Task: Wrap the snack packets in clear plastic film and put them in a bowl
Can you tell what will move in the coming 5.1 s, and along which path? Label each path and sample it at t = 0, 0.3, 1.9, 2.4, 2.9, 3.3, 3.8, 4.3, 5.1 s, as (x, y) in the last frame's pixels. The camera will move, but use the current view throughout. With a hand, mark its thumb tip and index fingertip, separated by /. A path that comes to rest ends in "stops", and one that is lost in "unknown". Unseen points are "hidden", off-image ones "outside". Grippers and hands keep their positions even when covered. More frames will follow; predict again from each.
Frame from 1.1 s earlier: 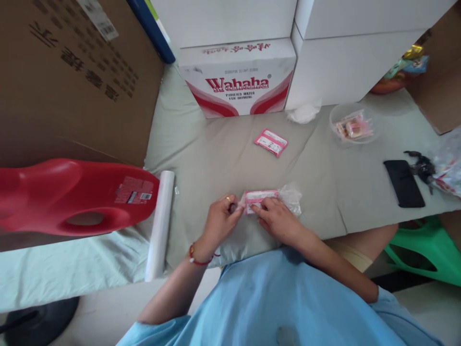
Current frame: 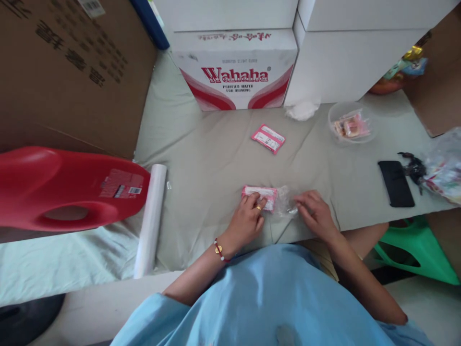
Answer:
pink snack packet: (259, 198) (258, 199) (268, 199) (308, 157) (335, 128) (337, 127) (345, 125) stops
piece of clear plastic film: (274, 200) (270, 201) (268, 199) (308, 158) (336, 128) (338, 127) hidden hidden hidden
piece of clear plastic film: (302, 110) (302, 110) (302, 110) (302, 110) (302, 110) (302, 110) (300, 110) (261, 170) (248, 205)
piece of clear plastic film: hidden hidden hidden hidden hidden hidden hidden (269, 171) (278, 186)
left hand: (258, 214)/(269, 200) (259, 216)/(268, 200) (269, 197)/(268, 192) (260, 189)/(262, 189) (259, 190)/(263, 191) (261, 192)/(263, 190) (262, 193)/(263, 191) (248, 182)/(251, 173) (256, 189)/(262, 193)
right hand: (295, 203)/(288, 198) (286, 199)/(288, 197) (271, 195)/(267, 188) unknown

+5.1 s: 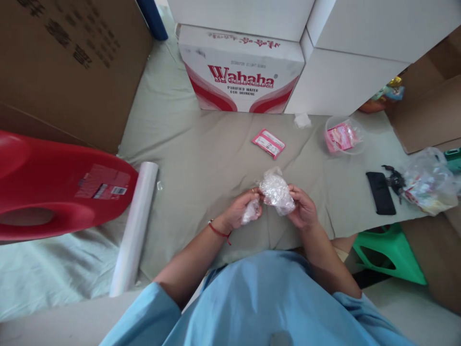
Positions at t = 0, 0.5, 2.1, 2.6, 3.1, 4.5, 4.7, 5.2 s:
piece of clear plastic film: (251, 210) (253, 205) (285, 194) (283, 203) (293, 196) (270, 209) (270, 206) (269, 210)
piece of clear plastic film: (277, 191) (256, 181) (293, 116) stops
left hand: (261, 194)/(265, 198) (256, 187)/(258, 186) unknown
right hand: (288, 193)/(288, 195) (265, 203)/(267, 203) (298, 188)/(300, 188) (299, 198)/(299, 199) (308, 199)/(307, 198) (282, 212)/(280, 214) (282, 209)/(279, 211) (297, 199)/(295, 201)

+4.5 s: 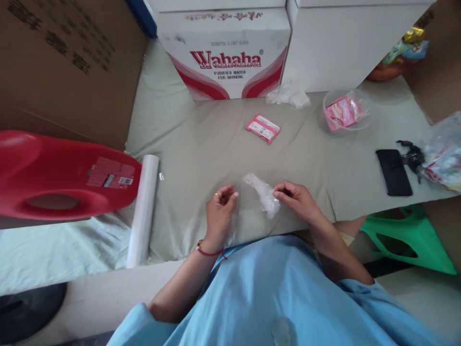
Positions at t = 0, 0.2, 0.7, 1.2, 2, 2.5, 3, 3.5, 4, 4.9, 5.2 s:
pink snack packet: (263, 128) (263, 128) (263, 128) (263, 128) (263, 128) (263, 128) (263, 128) (263, 128) (269, 131) (328, 94) (272, 170)
piece of clear plastic film: (263, 193) (262, 190) (262, 194) (247, 186) (272, 179) (262, 200) (256, 196) (252, 170) (252, 178) (260, 179) (249, 178)
left hand: (240, 193)/(237, 189) (234, 186)/(246, 203) (255, 193)/(251, 198) (241, 185)/(236, 189) (263, 190)/(253, 182) (224, 174)/(221, 177) (225, 177)/(214, 156) (209, 179)/(200, 166) (245, 208)/(240, 178) (243, 195)/(241, 173) (245, 194)/(241, 172)
right hand: (273, 195)/(273, 198) (272, 192)/(272, 195) (289, 182)/(290, 185) (273, 194)/(270, 195) (293, 194)/(292, 197) (315, 181)/(305, 179) (273, 182)/(271, 176) (275, 125)/(273, 122) (271, 135)/(276, 127) (332, 102)/(327, 94) (296, 175)/(268, 165)

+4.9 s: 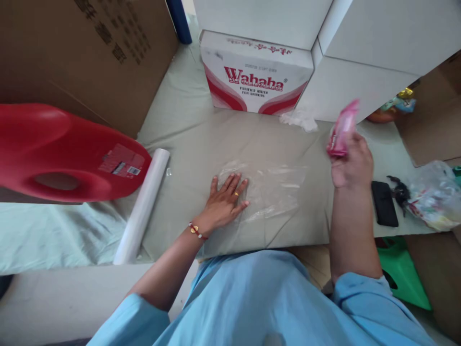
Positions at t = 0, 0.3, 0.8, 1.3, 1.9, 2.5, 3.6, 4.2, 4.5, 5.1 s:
pink snack packet: (344, 129) (293, 184) (291, 158) (255, 187) (258, 188) (258, 188) (256, 187) (253, 188) (251, 187) (254, 185)
piece of clear plastic film: (265, 190) (255, 187) (259, 188) (256, 184) (260, 183) (257, 177) (251, 178) (256, 188) (255, 188) (266, 186)
left hand: (247, 203)/(247, 181) (248, 202)/(248, 181) (248, 202)/(240, 176) (249, 206)/(238, 175) (223, 203)/(226, 203) (210, 182)/(210, 174) (246, 191)/(255, 191) (240, 183)/(237, 193) (232, 185)/(228, 176) (264, 200)/(264, 188)
right hand: (345, 135)/(339, 127) (313, 192)/(284, 179) (290, 168)/(289, 159) (263, 197)/(257, 182) (285, 210)/(284, 212) (292, 176)/(287, 164) (261, 192)/(252, 188) (259, 203)/(252, 186) (259, 204)/(248, 196) (274, 193)/(268, 187)

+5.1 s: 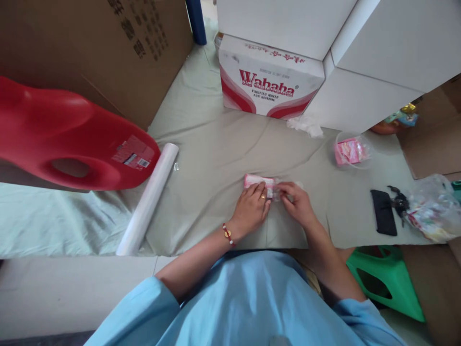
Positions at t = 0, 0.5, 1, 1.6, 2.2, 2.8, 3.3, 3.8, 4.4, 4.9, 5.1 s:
pink snack packet: (259, 185) (259, 185) (255, 183) (269, 183) (280, 203) (361, 146) (340, 149) (350, 135) stops
piece of clear plastic film: (271, 187) (265, 184) (255, 183) (269, 183) (278, 203) (360, 147) (340, 150) hidden hidden hidden hidden
clear plastic bowl: (353, 152) (353, 152) (353, 152) (353, 152) (353, 152) (353, 152) (353, 152) (353, 152) (350, 136) stops
left hand: (268, 201)/(269, 190) (265, 204)/(269, 191) (241, 219)/(248, 218) (231, 200)/(234, 196) (262, 207)/(259, 202) (199, 222)/(198, 220) (203, 227)/(205, 223) (203, 227)/(206, 223) (204, 228)/(207, 225) (205, 225)/(208, 223) (214, 217)/(217, 217)
right hand: (279, 195)/(273, 188) (272, 179)/(271, 181) (241, 196)/(247, 181) (268, 188)/(265, 183) (290, 200)/(287, 188) (369, 137)/(362, 130) (344, 146)/(340, 139) (320, 140)/(315, 143) (347, 154)/(346, 149) (310, 125)/(306, 120) (308, 134)/(307, 137)

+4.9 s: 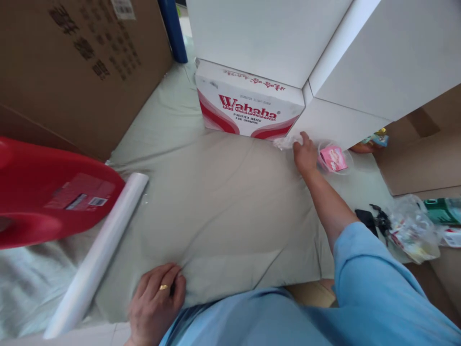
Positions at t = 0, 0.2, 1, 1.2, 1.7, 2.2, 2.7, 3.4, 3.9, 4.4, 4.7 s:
piece of clear plastic film: (287, 142) (285, 154) (255, 216) (257, 216) (256, 209) (254, 207) (254, 209) (248, 207) (260, 210) (260, 208) (245, 207)
left hand: (179, 273)/(182, 270) (188, 264)/(193, 262) (236, 203)/(231, 200) (238, 218)/(233, 202) (257, 231)/(244, 213) (246, 218)/(248, 215) (216, 191)/(213, 200) (214, 188)/(217, 201) (228, 198)/(226, 210) (231, 202)/(223, 192) (236, 204)/(234, 210)
right hand: (294, 147)/(290, 142) (293, 160)/(292, 161) (274, 221)/(276, 221) (274, 219)/(277, 220) (267, 215)/(272, 217) (264, 220)/(268, 218) (296, 211)/(298, 208) (268, 216)/(265, 215) (224, 196)/(229, 198) (245, 201)/(249, 205) (261, 197)/(262, 196)

